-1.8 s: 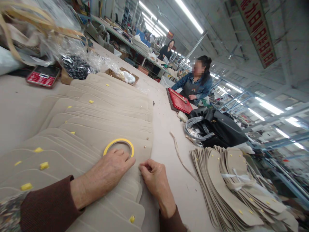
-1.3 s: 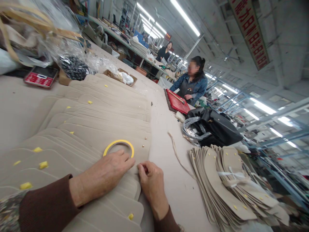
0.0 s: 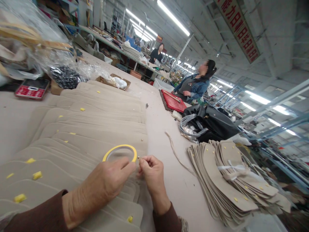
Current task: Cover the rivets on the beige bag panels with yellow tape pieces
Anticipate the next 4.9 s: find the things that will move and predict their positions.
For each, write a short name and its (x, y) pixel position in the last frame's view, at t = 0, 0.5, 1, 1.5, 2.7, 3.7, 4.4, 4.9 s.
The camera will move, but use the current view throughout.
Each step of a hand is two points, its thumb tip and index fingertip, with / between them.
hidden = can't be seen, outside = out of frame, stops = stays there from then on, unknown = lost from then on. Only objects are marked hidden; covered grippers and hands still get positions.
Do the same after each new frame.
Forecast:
yellow tape roll: (120, 158) (116, 157) (114, 157) (116, 153) (117, 150) (116, 153) (120, 152) (119, 154)
left hand: (124, 168)/(128, 175) (121, 170)/(124, 173) (118, 168)/(124, 172) (123, 163)/(128, 165) (123, 160)/(126, 165) (121, 164)/(124, 169) (128, 162)/(136, 151) (127, 161)/(129, 167)
right hand: (140, 161)/(139, 164) (139, 158)/(136, 161) (141, 160)/(138, 162) (137, 170)/(134, 175) (144, 157)/(143, 161) (142, 157)/(139, 160) (137, 163)/(134, 160) (138, 167)/(132, 168)

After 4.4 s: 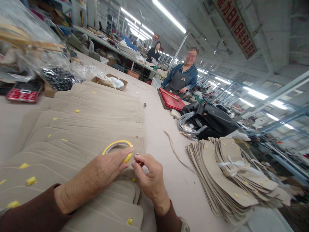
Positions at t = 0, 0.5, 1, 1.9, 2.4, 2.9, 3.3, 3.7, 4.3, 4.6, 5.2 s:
yellow tape roll: (118, 153) (116, 155) (113, 152) (111, 154) (111, 150) (115, 155) (111, 151) (108, 147) (100, 153) (101, 156) (101, 157)
left hand: (126, 163)/(134, 152) (125, 162)/(127, 168) (119, 162)/(123, 167) (117, 163)/(122, 167) (120, 160)/(124, 162) (121, 163)/(128, 160) (121, 159)/(122, 166) (117, 156)/(119, 160) (111, 164)/(112, 169) (106, 168)/(110, 174) (105, 168)/(112, 173)
right hand: (136, 164)/(132, 160) (137, 168)/(131, 168) (140, 153)/(140, 157) (139, 156)/(136, 159) (136, 165)/(134, 171) (131, 164)/(124, 167) (130, 160)/(127, 162) (137, 152)/(137, 154) (136, 153)/(137, 154) (132, 165)/(132, 168) (130, 167)/(131, 164)

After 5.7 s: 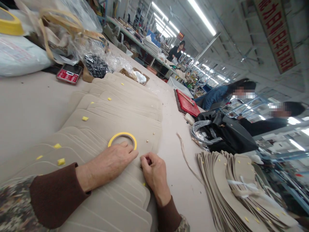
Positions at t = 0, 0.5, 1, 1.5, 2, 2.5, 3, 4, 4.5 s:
yellow tape roll: (123, 145) (129, 148) (131, 149) (132, 146) (129, 146) (127, 147) (129, 146) (135, 145) (133, 138)
left hand: (125, 157)/(129, 163) (137, 156)/(146, 150) (137, 156)/(141, 160) (138, 155)/(139, 162) (131, 158)/(134, 163) (131, 158)/(134, 163) unknown
right hand: (144, 159)/(141, 164) (146, 161)/(144, 156) (149, 163)/(143, 164) (153, 150)/(151, 152) (148, 147)/(144, 149) (149, 149)/(145, 150) (145, 159)/(141, 159) (152, 161)/(146, 161) (157, 149)/(154, 153)

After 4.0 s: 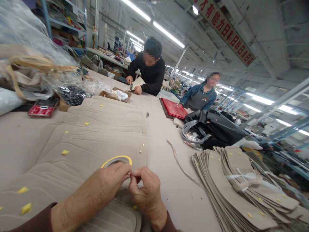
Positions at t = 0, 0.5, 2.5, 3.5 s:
yellow tape roll: (116, 166) (117, 158) (119, 164) (121, 164)
left hand: (124, 172)/(128, 179) (124, 167)/(127, 171) (124, 174)/(133, 173) (127, 173)/(129, 180)
right hand: (136, 178)/(130, 180) (143, 164)/(143, 168) (137, 174)/(135, 176) (142, 165)/(143, 169)

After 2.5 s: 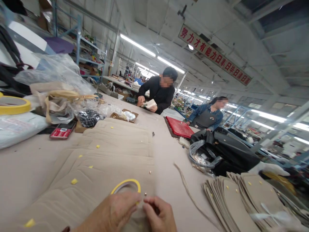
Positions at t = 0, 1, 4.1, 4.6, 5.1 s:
yellow tape roll: (126, 191) (127, 191) outside stops
stack of beige bag panels: (77, 216) (77, 216) outside outside outside
left hand: (132, 204)/(141, 204) (134, 203)/(135, 212) unknown
right hand: (144, 205)/(141, 207) (150, 194)/(150, 199) (101, 204)/(108, 204) outside outside

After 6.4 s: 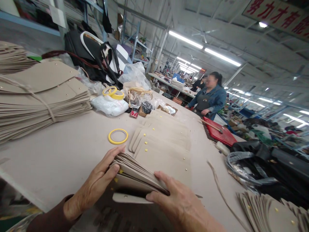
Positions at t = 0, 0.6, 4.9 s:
stack of beige bag panels: (140, 184) (136, 183) outside
left hand: (117, 163)/(123, 148) (116, 159)/(122, 147) outside/(264, 217)
right hand: (164, 206)/(147, 197) (150, 205)/(147, 199) outside

